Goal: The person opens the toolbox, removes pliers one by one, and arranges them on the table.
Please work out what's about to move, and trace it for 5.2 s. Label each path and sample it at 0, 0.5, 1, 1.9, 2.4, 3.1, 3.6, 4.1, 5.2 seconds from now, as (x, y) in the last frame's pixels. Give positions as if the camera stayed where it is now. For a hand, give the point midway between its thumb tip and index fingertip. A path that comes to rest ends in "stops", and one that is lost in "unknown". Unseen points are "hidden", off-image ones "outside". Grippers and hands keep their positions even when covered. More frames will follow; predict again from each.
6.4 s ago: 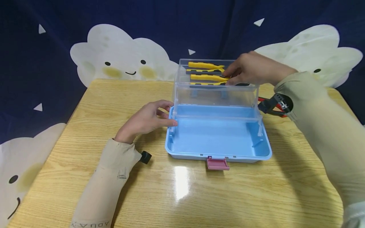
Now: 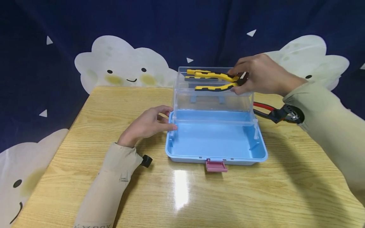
yellow and black combination pliers: (223, 82) (225, 85) (227, 89) (229, 95) (232, 97) (237, 105) (244, 109) (250, 111) (256, 113)
right hand: (233, 85) (235, 88) (235, 91) (237, 97) (241, 100) (247, 108) (253, 113) (258, 115) (266, 119)

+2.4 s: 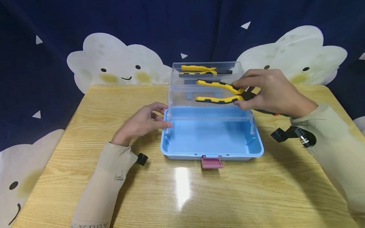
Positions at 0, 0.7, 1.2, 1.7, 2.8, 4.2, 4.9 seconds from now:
yellow and black combination pliers: (226, 92) (232, 101) (240, 104) (245, 106) (252, 108) (269, 102) (276, 99)
right hand: (236, 96) (242, 104) (248, 108) (253, 110) (262, 114) (278, 109) (284, 107)

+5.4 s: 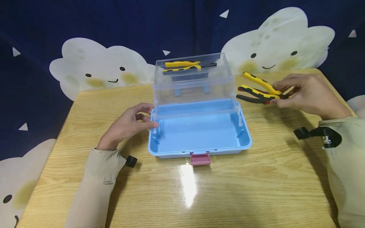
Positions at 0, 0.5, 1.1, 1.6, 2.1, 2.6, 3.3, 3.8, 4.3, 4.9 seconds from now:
yellow and black combination pliers: (266, 89) (269, 90) (265, 96) (264, 98) (263, 101) (263, 103) (263, 106) stops
right hand: (275, 95) (276, 96) (272, 100) (271, 103) (270, 105) (269, 107) (267, 109) stops

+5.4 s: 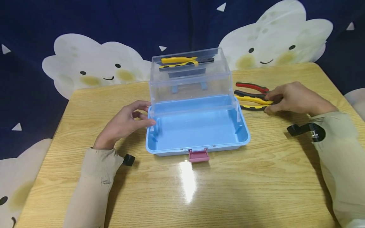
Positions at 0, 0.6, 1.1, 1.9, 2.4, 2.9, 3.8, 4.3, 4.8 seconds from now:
right hand: (266, 105) (265, 105) (263, 99) (261, 99) (259, 101) (255, 96) (246, 92) (241, 93) (234, 84)

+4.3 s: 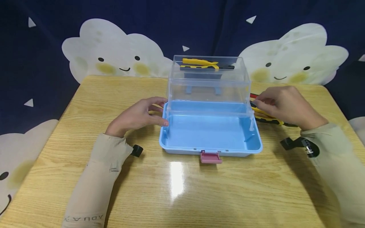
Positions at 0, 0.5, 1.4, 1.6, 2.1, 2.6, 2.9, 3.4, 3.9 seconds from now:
right hand: (257, 103) (253, 94) (251, 75) (251, 70) (237, 70) (221, 72) (218, 72) (212, 70) (214, 66)

